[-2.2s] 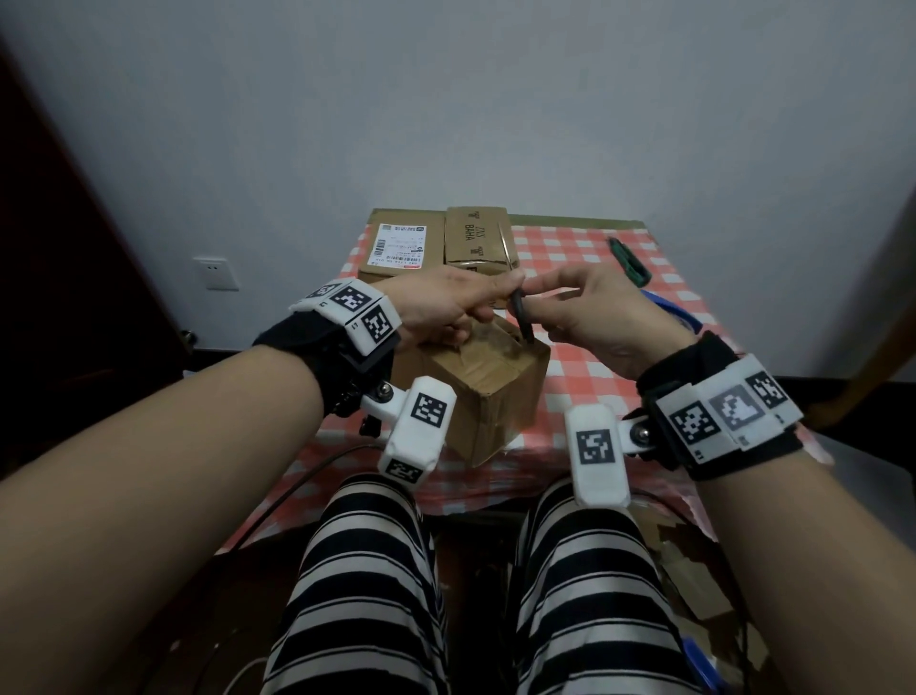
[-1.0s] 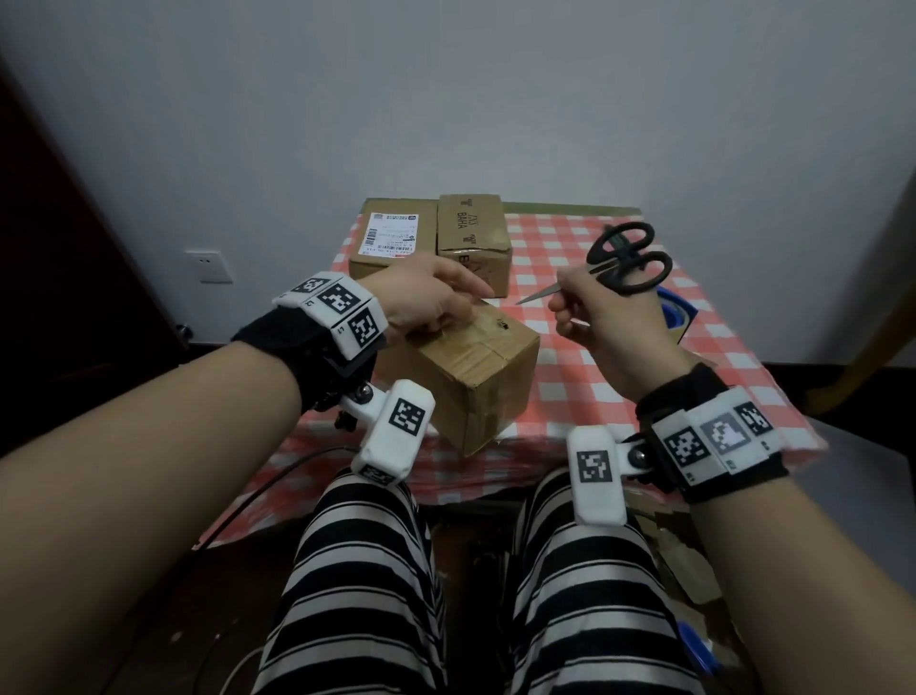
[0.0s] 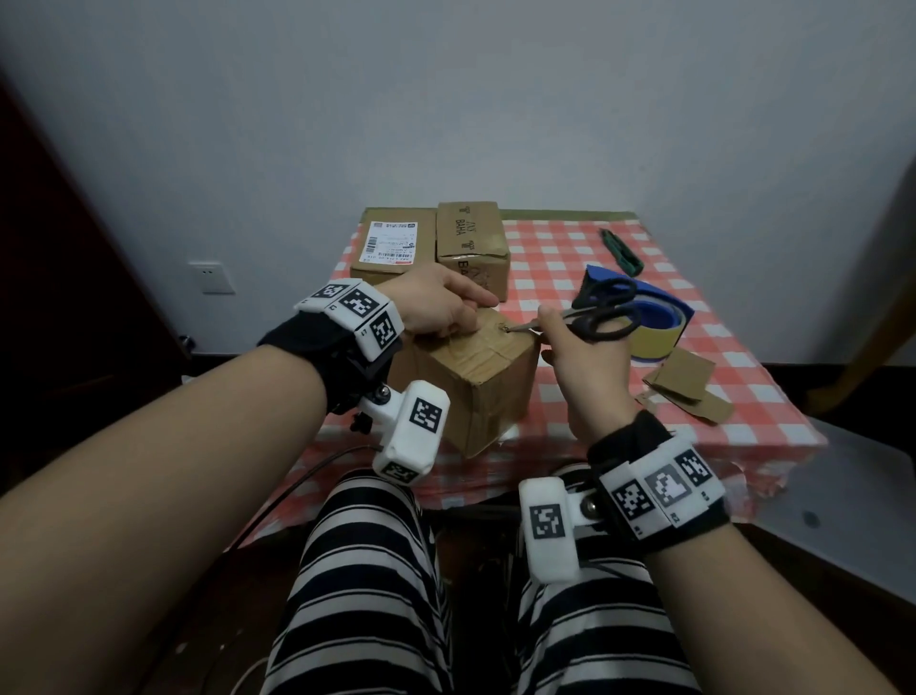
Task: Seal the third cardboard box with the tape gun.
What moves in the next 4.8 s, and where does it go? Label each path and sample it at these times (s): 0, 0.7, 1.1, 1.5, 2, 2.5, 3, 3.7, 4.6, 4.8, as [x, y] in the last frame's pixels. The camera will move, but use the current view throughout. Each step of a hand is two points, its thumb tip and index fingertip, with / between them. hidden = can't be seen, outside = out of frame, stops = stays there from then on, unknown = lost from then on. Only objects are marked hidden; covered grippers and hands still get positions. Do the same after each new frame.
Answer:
black-handled scissors: [580, 314] [588, 331] [576, 328] [567, 334] [572, 337] [573, 329] [575, 315] [577, 269] [518, 258] [529, 265]
right hand: [540, 308]/[541, 327] [558, 323]/[566, 332] [545, 316]/[545, 332] [540, 315]/[544, 326] [537, 321]/[537, 319] [543, 315]/[543, 317] [544, 310]/[546, 313] [556, 269]/[547, 286] [500, 271]/[500, 271] [512, 277]/[504, 273]

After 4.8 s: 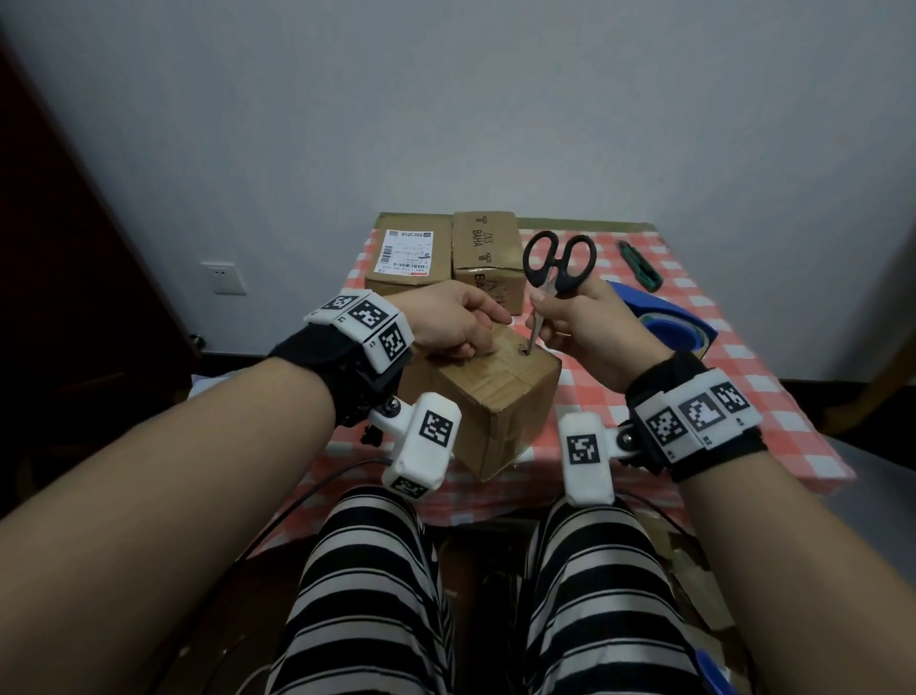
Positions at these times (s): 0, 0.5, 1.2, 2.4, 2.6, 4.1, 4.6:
black-handled scissors: [551, 285] [561, 312] [612, 294] [631, 286] [590, 348] hidden hidden
right hand: [533, 297]/[525, 293] [542, 321]/[539, 313] [584, 299]/[584, 306] [593, 289]/[591, 299] [582, 359]/[582, 369] [528, 330]/[531, 343] [529, 338]/[532, 353]

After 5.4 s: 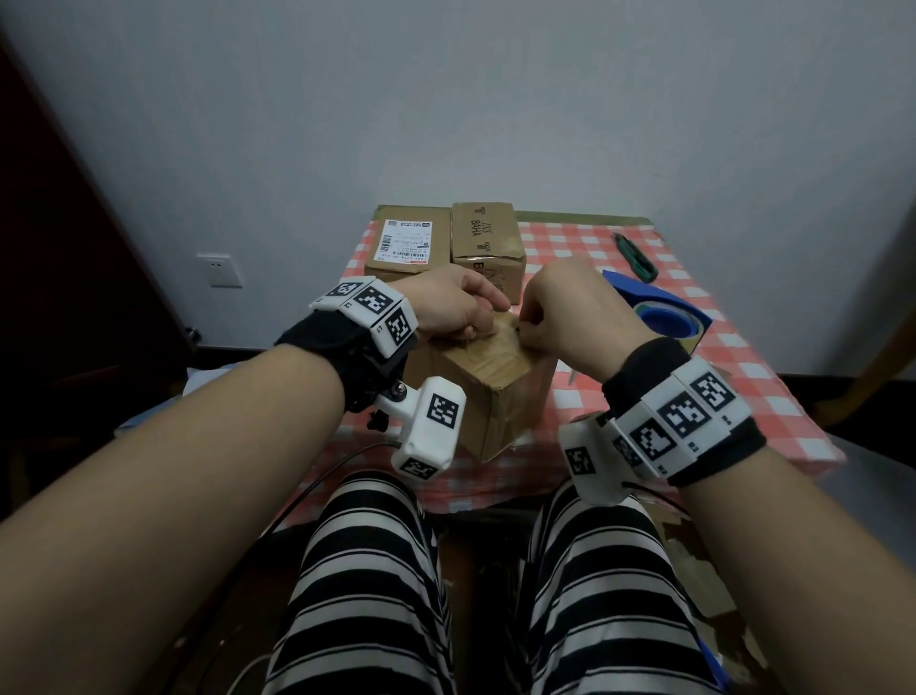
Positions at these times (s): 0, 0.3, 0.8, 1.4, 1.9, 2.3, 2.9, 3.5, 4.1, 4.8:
left hand: [487, 331]/[506, 312] [486, 331]/[506, 312] [488, 331]/[505, 310] [489, 331]/[505, 312] [487, 332]/[507, 312] [487, 332]/[506, 311] [488, 331]/[507, 310] [489, 331]/[506, 310] [490, 301]/[506, 282] [514, 250]/[529, 231]
right hand: [518, 317]/[523, 323] [523, 319]/[528, 329] [560, 316]/[530, 331] [531, 328]/[525, 335] [517, 325]/[522, 336] [522, 330]/[523, 342] [559, 313]/[519, 306] [535, 310]/[523, 309] [524, 319]/[525, 327] [541, 293]/[548, 301]

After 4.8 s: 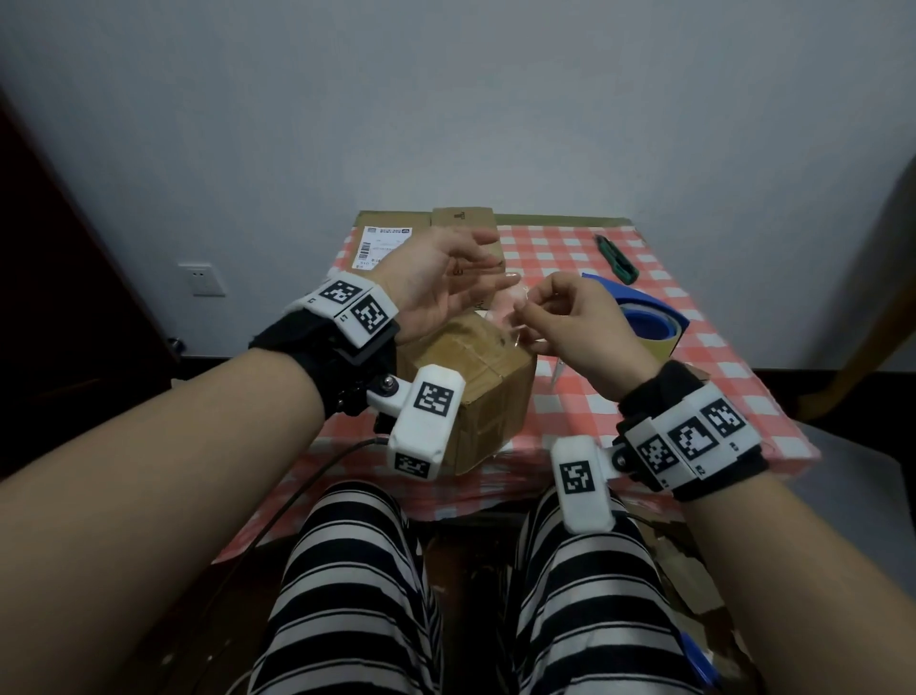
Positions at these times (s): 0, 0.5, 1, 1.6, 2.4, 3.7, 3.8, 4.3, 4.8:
left hand: [486, 259]/[501, 239] [483, 332]/[500, 301] [502, 321]/[507, 320] [514, 316]/[511, 310] [508, 312]/[504, 303] [500, 328]/[502, 320] [493, 329]/[501, 320] [511, 320]/[507, 317] [507, 318]/[505, 322]
right hand: [515, 300]/[523, 308] [516, 302]/[513, 291] [528, 292]/[524, 307] [524, 315]/[515, 302] [518, 300]/[507, 295] [501, 318]/[512, 318] [504, 319]/[512, 322] [501, 309]/[508, 299] [502, 310]/[503, 305]

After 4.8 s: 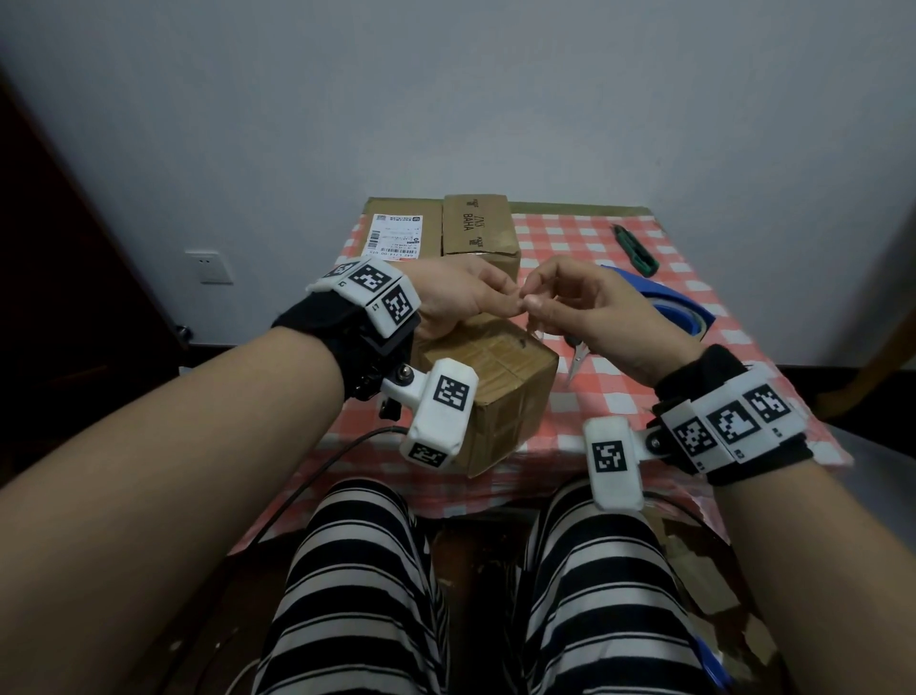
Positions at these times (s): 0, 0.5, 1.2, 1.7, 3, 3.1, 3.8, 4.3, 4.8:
taped cardboard box with white and blue label: [492, 384] [492, 384] [497, 388] [499, 388] [472, 323] [474, 353] [486, 372] [486, 383] [489, 386]
left hand: [525, 313]/[523, 318] [518, 322]/[532, 303] [518, 339]/[545, 280] [534, 338]/[537, 333] [468, 295]/[415, 283] [454, 330]/[396, 307] [508, 391]/[516, 362] [508, 359]/[516, 363] [513, 365]/[516, 358]
right hand: [520, 305]/[522, 299] [542, 289]/[544, 291] [538, 317]/[551, 338] [537, 329]/[549, 351] [525, 342]/[524, 311] [532, 365]/[526, 312] [533, 382]/[525, 360] [528, 372]/[527, 363] [541, 366]/[538, 369]

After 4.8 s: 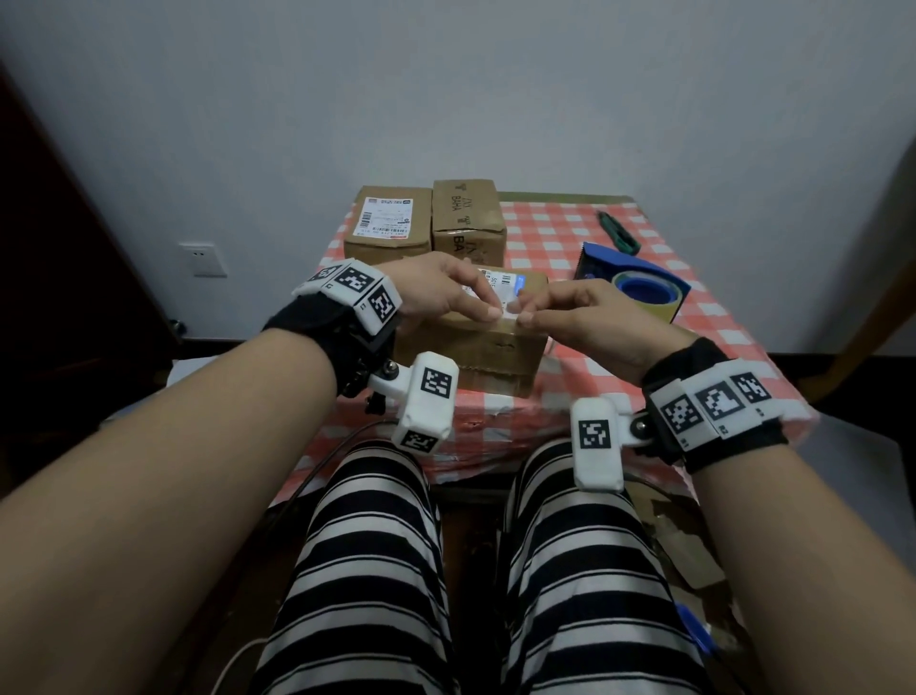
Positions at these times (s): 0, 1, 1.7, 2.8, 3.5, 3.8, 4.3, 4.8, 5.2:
taped cardboard box with white and blue label: [474, 334] [473, 332] [472, 335] [470, 332] [470, 322] [452, 320] [469, 262] [474, 262] [469, 270]
left hand: [497, 323]/[500, 315] [498, 327]/[500, 315] [491, 318]/[494, 280] [457, 325]/[481, 275] [463, 315]/[468, 258] [424, 304]/[410, 264] [436, 196]/[426, 215] [436, 175]/[437, 197] [441, 184]/[444, 210]
right hand: [523, 323]/[520, 326] [507, 316]/[517, 324] [511, 320]/[522, 292] [462, 304]/[501, 297] [519, 295]/[513, 282] [480, 348]/[472, 301] [528, 244]/[504, 250] [557, 228]/[527, 250] [528, 276]/[518, 283]

